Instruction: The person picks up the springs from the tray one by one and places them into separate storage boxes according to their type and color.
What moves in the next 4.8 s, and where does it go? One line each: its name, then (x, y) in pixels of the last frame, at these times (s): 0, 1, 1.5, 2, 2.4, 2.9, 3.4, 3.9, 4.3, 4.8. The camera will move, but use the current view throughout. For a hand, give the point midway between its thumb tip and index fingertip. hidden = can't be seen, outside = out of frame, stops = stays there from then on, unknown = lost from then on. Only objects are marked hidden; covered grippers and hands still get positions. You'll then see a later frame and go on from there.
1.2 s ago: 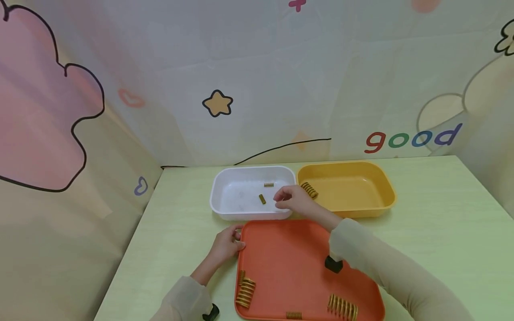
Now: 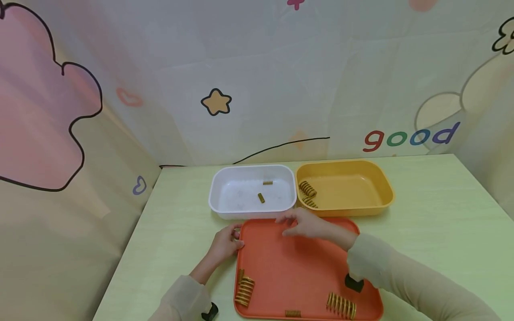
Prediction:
right hand: (281, 224) (271, 248) (266, 254) (259, 262) (255, 267) (252, 272) (251, 277) (253, 277) (255, 277) (256, 272)

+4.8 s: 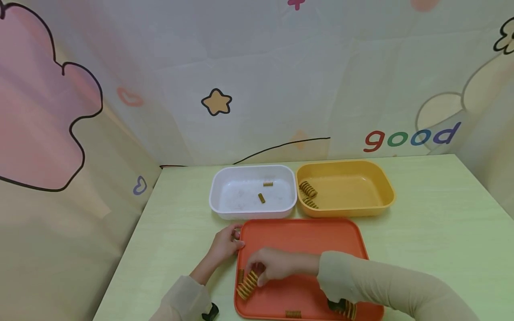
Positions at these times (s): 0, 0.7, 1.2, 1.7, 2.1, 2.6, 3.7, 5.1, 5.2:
large gold spring: (248, 285) (251, 269) (255, 261) (260, 255) (265, 251) (269, 243) (276, 229) (286, 213) (287, 211)
right hand: (256, 272) (261, 258) (264, 251) (267, 246) (272, 243) (276, 237) (283, 223) (293, 209) (294, 208)

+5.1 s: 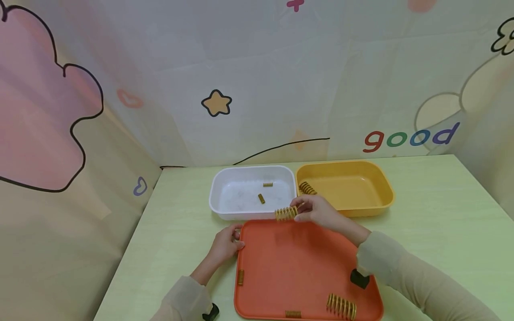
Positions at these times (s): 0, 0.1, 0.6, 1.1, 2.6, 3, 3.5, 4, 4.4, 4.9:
large gold spring: (286, 213) (287, 211) (291, 208) (294, 204) (307, 194) (309, 191) (311, 188) (312, 184) (314, 181) (316, 179)
right hand: (293, 209) (294, 208) (297, 205) (299, 201) (311, 191) (312, 190) (315, 187) (316, 183) (317, 180) (319, 178)

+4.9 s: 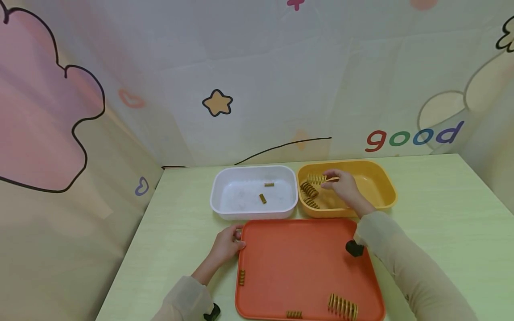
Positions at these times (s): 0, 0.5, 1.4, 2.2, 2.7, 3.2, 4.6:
right hand: (321, 178) (322, 177) (324, 178) (325, 179) (325, 177) (326, 178) (330, 195)

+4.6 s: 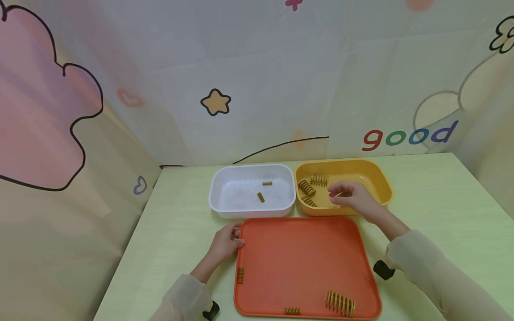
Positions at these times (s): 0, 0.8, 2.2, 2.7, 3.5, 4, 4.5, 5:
left hand: (247, 228) (247, 229) (248, 228) (246, 231) (248, 241) (249, 248) (248, 254) (247, 261)
right hand: (327, 194) (337, 211) (350, 225) (353, 228) stops

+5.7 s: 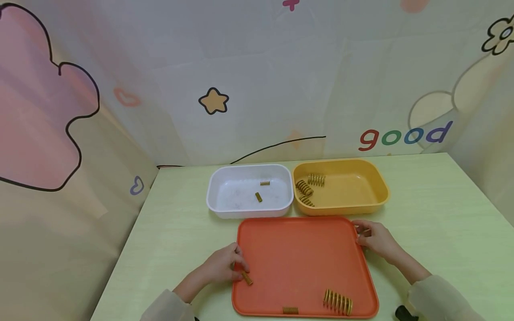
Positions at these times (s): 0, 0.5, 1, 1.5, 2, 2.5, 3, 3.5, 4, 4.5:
small gold spring: (247, 278) (250, 276) (252, 266) (253, 255) (255, 246) (253, 234) (250, 224) (248, 216) (245, 207) (245, 198)
left hand: (248, 267) (250, 266) (252, 257) (253, 248) (255, 241) (254, 230) (251, 222) (249, 214) (247, 207) (246, 199)

